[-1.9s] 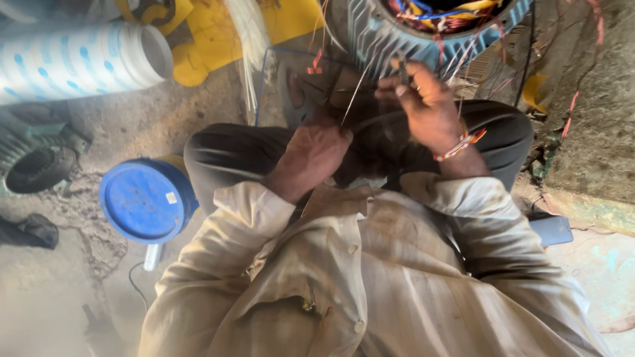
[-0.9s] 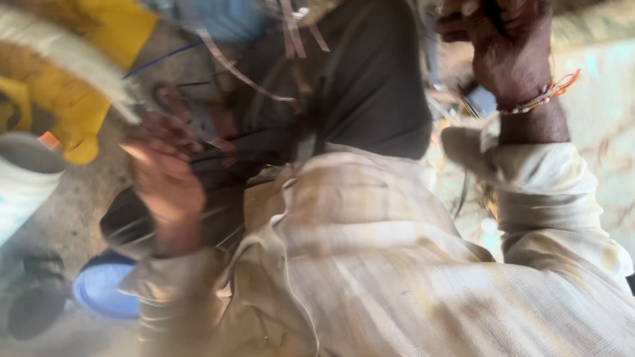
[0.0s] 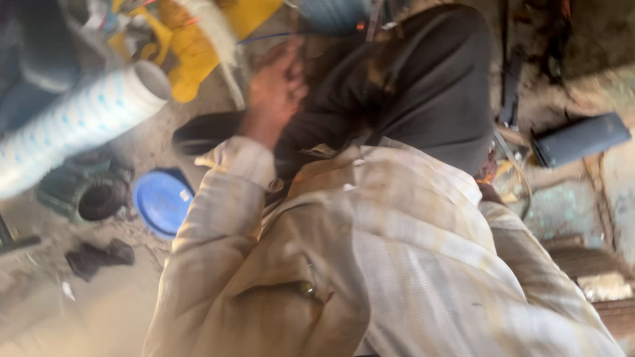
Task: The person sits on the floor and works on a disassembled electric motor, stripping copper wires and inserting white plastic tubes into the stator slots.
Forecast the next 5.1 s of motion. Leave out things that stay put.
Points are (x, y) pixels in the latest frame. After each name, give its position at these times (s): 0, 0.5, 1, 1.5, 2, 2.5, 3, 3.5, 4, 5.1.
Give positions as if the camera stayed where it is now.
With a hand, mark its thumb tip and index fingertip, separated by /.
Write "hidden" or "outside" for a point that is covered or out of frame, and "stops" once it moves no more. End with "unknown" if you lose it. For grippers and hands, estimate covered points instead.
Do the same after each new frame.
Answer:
steel pliers with one red handle: (487, 163) (514, 152) (321, 128) (252, 115) (297, 103) (322, 120) (511, 116) (503, 169) (502, 181) (511, 163)
left hand: (290, 51)/(297, 43) (296, 59)/(309, 47) (281, 103)/(293, 101) (264, 118)/(267, 115) (268, 118)/(269, 116) (286, 148)/(280, 115) (193, 95)/(179, 91) (313, 44)/outside outside outside
right hand: (475, 175)/(477, 156) (510, 157)/(507, 142) (346, 143)/(337, 126) (284, 134)/(281, 111) (319, 129)/(325, 129) (338, 140)/(345, 136) (507, 147)/(502, 149) (489, 191)/(517, 179) (477, 198)/(516, 173) (493, 193)/(520, 175)

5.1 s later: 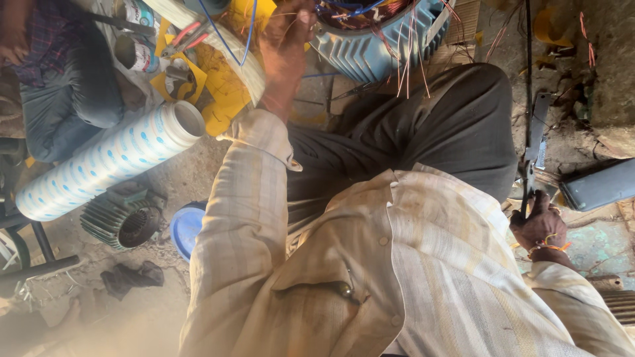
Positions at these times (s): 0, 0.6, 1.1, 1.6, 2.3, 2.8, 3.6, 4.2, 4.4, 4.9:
steel pliers with one red handle: (528, 183) (550, 155) (446, 168) hidden hidden (431, 165) (406, 130) (390, 115) (387, 118) (393, 117)
left hand: (305, 13)/(305, 2) (318, 43)/(318, 27) (336, 77)/(337, 61) (330, 81)/(328, 68) (335, 97)/(339, 99) (332, 99)/(331, 100) (346, 88)/(344, 89) (351, 87)/(348, 89) (354, 89)/(350, 89) (360, 91)/(357, 93)
right hand: (512, 213)/(539, 195) (520, 182)/(558, 168) (441, 185)/(445, 165) (348, 113)/(350, 113) (360, 152)/(357, 149) (416, 187)/(423, 166) (381, 164)/(376, 156) (366, 140)/(360, 144) (367, 144)/(357, 151) (365, 141)/(367, 142)

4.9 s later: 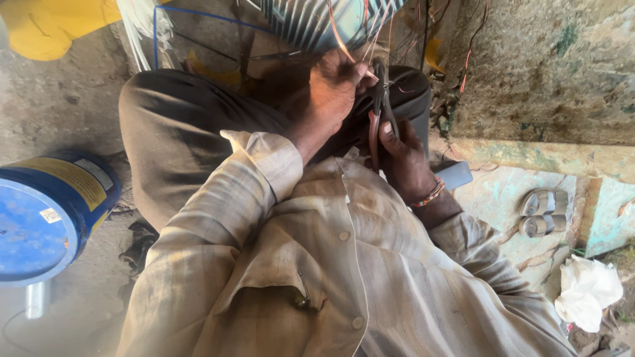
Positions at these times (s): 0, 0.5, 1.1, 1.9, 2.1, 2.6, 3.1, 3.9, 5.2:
steel pliers with one red handle: (382, 102) (386, 106) (394, 120) (418, 194) (411, 191) (416, 179) (426, 147) (429, 147) hidden
left hand: (364, 66)/(360, 66) (380, 81)/(386, 79) (379, 120)/(378, 105) (214, 60)/(208, 37) (229, 76)/(216, 59) (192, 84)/(164, 81) (162, 70)/(140, 72) (154, 68)/(140, 67) (194, 44)/(192, 37)
right hand: (389, 124)/(378, 125) (377, 140)/(372, 150) (381, 157)/(382, 154) (422, 217)/(432, 213) (418, 215)/(431, 203) (426, 197)/(439, 184) (434, 165)/(447, 149) (386, 198)/(388, 198) outside

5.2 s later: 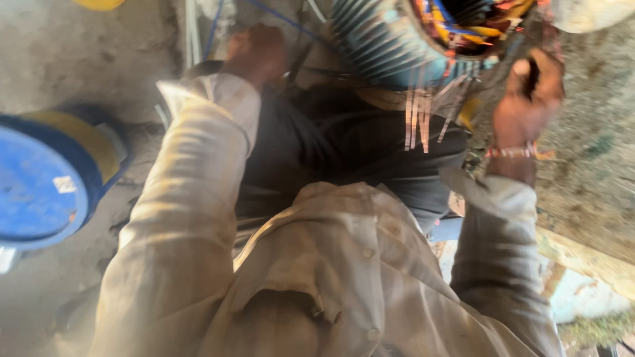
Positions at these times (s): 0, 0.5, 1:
blue finned motor stator with copper leads: (432, 40) (441, 15) outside
left hand: (275, 57)/(273, 49) (286, 50)/(283, 45) (317, 4)/(315, 1)
right hand: (520, 62)/(534, 50) outside outside

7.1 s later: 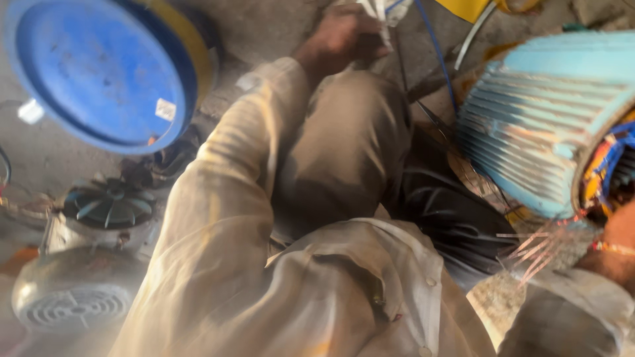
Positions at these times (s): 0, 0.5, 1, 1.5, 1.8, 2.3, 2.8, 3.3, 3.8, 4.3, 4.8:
blue finned motor stator with copper leads: hidden (559, 150) (545, 152) (596, 182) stops
thin white plastic tube: hidden outside (463, 171) (582, 199) (629, 197) (590, 184) (576, 194) (568, 195) (612, 282) (487, 304) (457, 250)
left hand: (374, 26)/(373, 18) (368, 29)/(370, 24) (514, 154)/(532, 136) (585, 202)/(597, 200) (621, 191)/(623, 192) (596, 177)/(592, 173) (566, 189)/(571, 187) (558, 185)/(578, 181) (598, 276)/(611, 277) (485, 297)/(498, 302) (452, 247)/(462, 249)

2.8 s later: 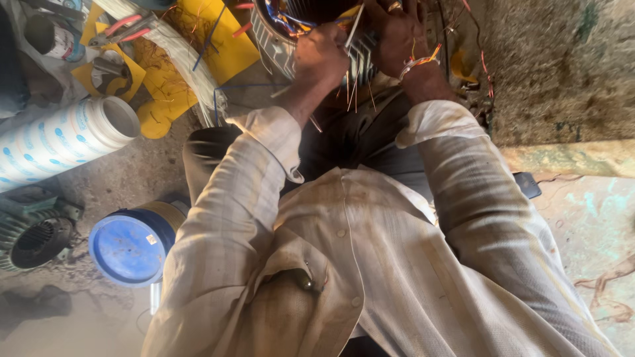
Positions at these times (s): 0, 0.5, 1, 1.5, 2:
thin white plastic tube: (350, 35) (352, 40) (370, 65) (343, 187) (290, 182)
left hand: (338, 46)/(341, 39) (335, 50)/(333, 34) (350, 80)/(342, 74) (332, 185)/(337, 179) (284, 184)/(286, 179)
right hand: (373, 35)/(365, 4) (377, 40)/(371, 21) (489, 129)/(488, 116) (471, 185)/(485, 174) (451, 166)/(472, 144)

